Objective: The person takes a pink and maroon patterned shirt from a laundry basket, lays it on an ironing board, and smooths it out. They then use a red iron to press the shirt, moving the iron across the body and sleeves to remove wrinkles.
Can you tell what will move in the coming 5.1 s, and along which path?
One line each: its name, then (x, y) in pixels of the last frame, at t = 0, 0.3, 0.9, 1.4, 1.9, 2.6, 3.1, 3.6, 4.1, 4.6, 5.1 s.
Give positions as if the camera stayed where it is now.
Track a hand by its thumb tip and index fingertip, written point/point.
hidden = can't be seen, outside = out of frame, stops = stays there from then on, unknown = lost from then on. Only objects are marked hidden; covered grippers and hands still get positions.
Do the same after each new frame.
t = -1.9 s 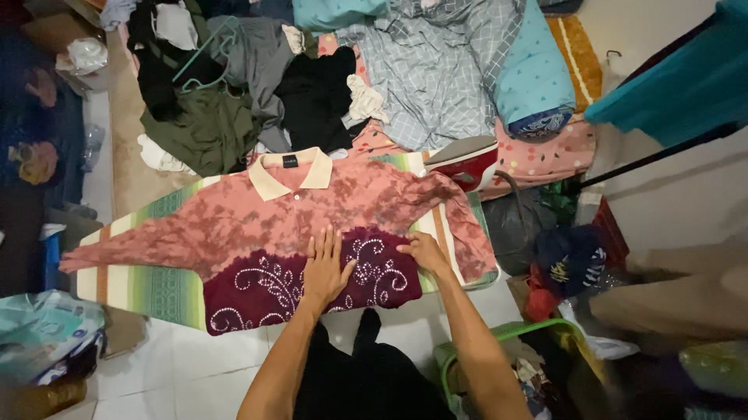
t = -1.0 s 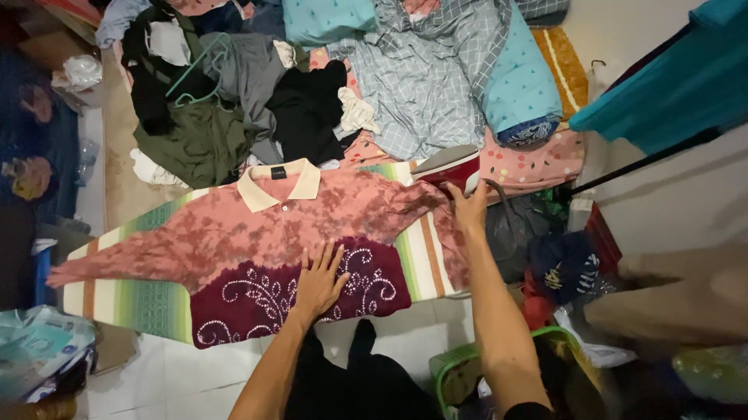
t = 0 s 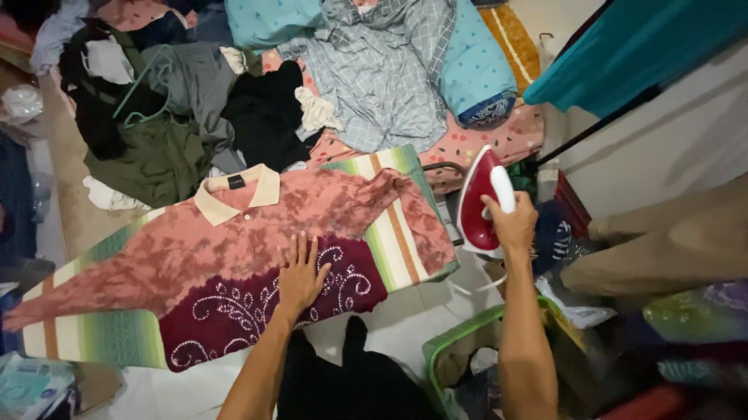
red and white iron: (485, 204) (440, 227) (355, 282) (330, 286) (329, 291) (322, 289) (319, 292) (312, 283) (318, 317) (314, 293) (313, 305)
left hand: (330, 266)/(317, 238) (336, 275)/(335, 248) (308, 267)/(288, 245) (289, 294)/(274, 271) (282, 304)/(265, 279) (281, 301)/(264, 276) stops
right hand: (481, 200)/(506, 200) (436, 224)/(457, 216) (342, 273)/(360, 256) (317, 274)/(331, 248) (314, 275)/(325, 249) (308, 270)/(318, 244) (305, 274)/(316, 249) (299, 266)/(310, 243) (303, 301)/(310, 272) (300, 276)/(311, 251) (300, 285)/(311, 259)

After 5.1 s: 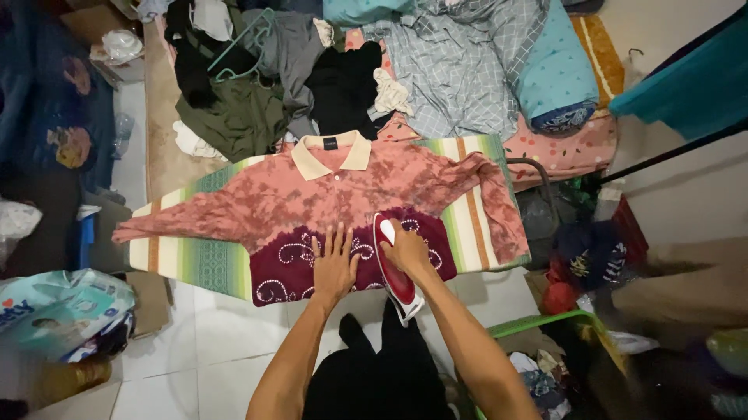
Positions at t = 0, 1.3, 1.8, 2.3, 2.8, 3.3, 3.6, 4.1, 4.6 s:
red and white iron: (395, 262) (405, 253) (416, 259) (428, 264) (438, 261) (437, 252) (440, 265) (436, 245) (442, 263)
left hand: (359, 253)/(351, 228) (361, 252)/(350, 228) (357, 254)/(342, 232) (358, 250)/(342, 230) (397, 260)/(391, 234) (392, 257)/(386, 230) (390, 255)/(379, 229) stops
right hand: (383, 243)/(394, 222) (393, 233)/(405, 214) (404, 242)/(415, 222) (416, 245)/(429, 224) (428, 241)/(440, 222) (428, 233)/(442, 216) (431, 246)/(445, 228) (427, 226)/(438, 208) (431, 245)/(439, 223)

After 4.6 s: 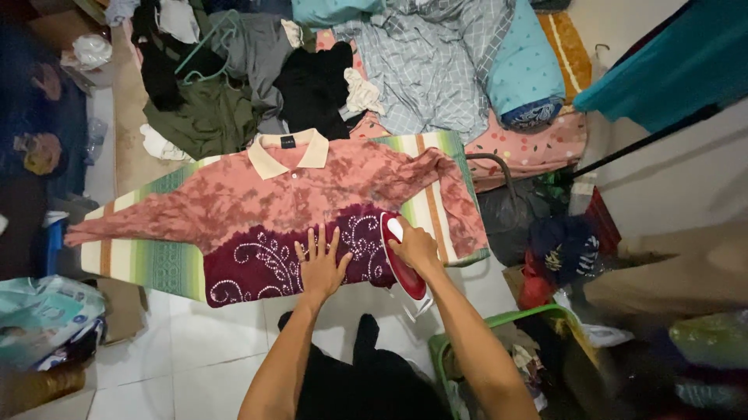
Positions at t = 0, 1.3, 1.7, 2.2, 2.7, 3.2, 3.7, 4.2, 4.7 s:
red and white iron: (403, 259) (399, 241) (403, 251) (408, 268) (381, 251) (374, 269) (363, 248) (356, 267) (353, 245)
left hand: (351, 254)/(338, 228) (351, 255)/(337, 229) (350, 256)/(336, 230) (347, 259)/(332, 234) (336, 259)/(325, 236) (325, 261)/(313, 238) (323, 261)/(309, 238) (313, 264)/(296, 241) (313, 264)/(295, 242)
right hand: (391, 241)/(400, 219) (385, 224)/(394, 204) (391, 235)/(402, 214) (394, 249)/(403, 227) (365, 235)/(375, 213) (359, 253)/(366, 230) (347, 233)/(356, 213) (335, 253)/(343, 229) (336, 234)/(342, 214)

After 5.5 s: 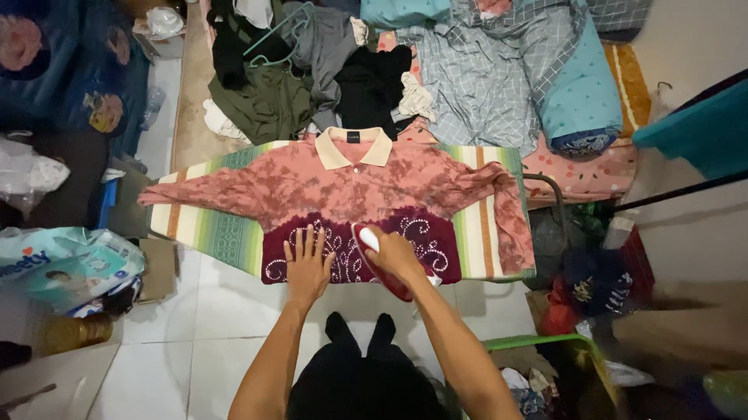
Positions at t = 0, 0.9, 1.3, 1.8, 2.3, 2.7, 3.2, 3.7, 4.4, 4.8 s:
red and white iron: (387, 260) (385, 268) (386, 250) (388, 226) (388, 226) (382, 216) (381, 216) (383, 217) (382, 216) (382, 211)
left hand: (334, 253)/(322, 229) (331, 253)/(317, 230) (334, 248)/(324, 222) (351, 219)/(348, 205) (341, 200)/(340, 202) (338, 198)/(335, 203) (336, 203)/(337, 205) (336, 206)/(336, 210) stops
right hand: (366, 251)/(369, 229) (371, 253)/(382, 232) (374, 231)/(388, 213) (372, 209)/(385, 193) (369, 212)/(382, 200) (365, 205)/(374, 190) (364, 210)/(364, 190) (368, 214)/(366, 194) (367, 213)/(363, 192) (365, 207)/(362, 185)

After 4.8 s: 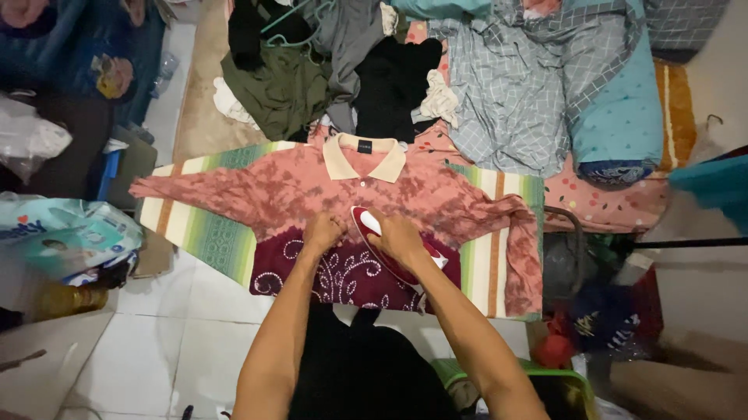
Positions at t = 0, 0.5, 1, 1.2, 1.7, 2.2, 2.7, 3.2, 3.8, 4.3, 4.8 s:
red and white iron: (388, 243) (387, 241) (386, 232) (388, 233) (388, 232) (384, 226) (384, 231) (389, 235) (388, 233) (390, 243) (398, 245)
right hand: (371, 237)/(370, 212) (371, 235)/(375, 214) (368, 224)/(370, 201) (369, 223)/(373, 202) (364, 222)/(376, 204) (366, 217)/(371, 191) (361, 221)/(376, 211) (372, 219)/(384, 201) (373, 217)/(384, 197) (375, 224)/(387, 205) (383, 226)/(396, 208)

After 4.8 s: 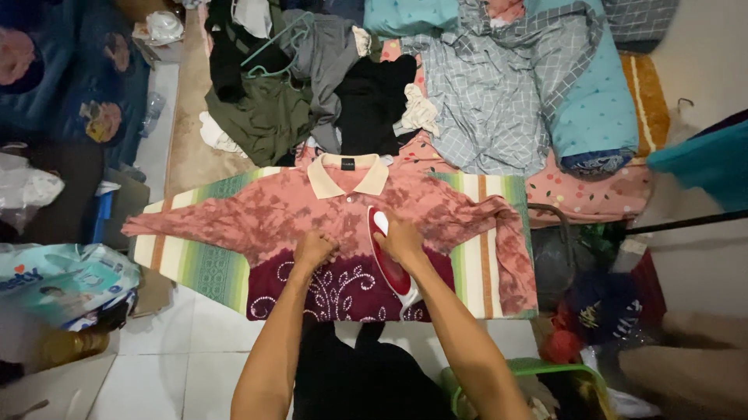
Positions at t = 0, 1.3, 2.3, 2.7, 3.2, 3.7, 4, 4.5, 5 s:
red and white iron: (392, 252) (457, 262) (488, 192) (494, 182) (482, 200) (435, 237) (423, 247) (424, 225) (425, 263)
left hand: (336, 245)/(335, 248) (384, 223)/(384, 216) (433, 167)/(432, 158) (432, 170)/(431, 163) (425, 159)/(425, 145) (393, 220)/(400, 202) (384, 234)/(386, 211) (384, 235)/(384, 211) (384, 233)/(380, 209)
right hand: (375, 235)/(386, 216) (447, 246)/(465, 226) (482, 182)/(502, 160) (484, 173)/(504, 150) (471, 186)/(488, 164) (427, 222)/(439, 197) (413, 227)/(428, 212) (416, 203)/(431, 196) (419, 242)/(433, 224)

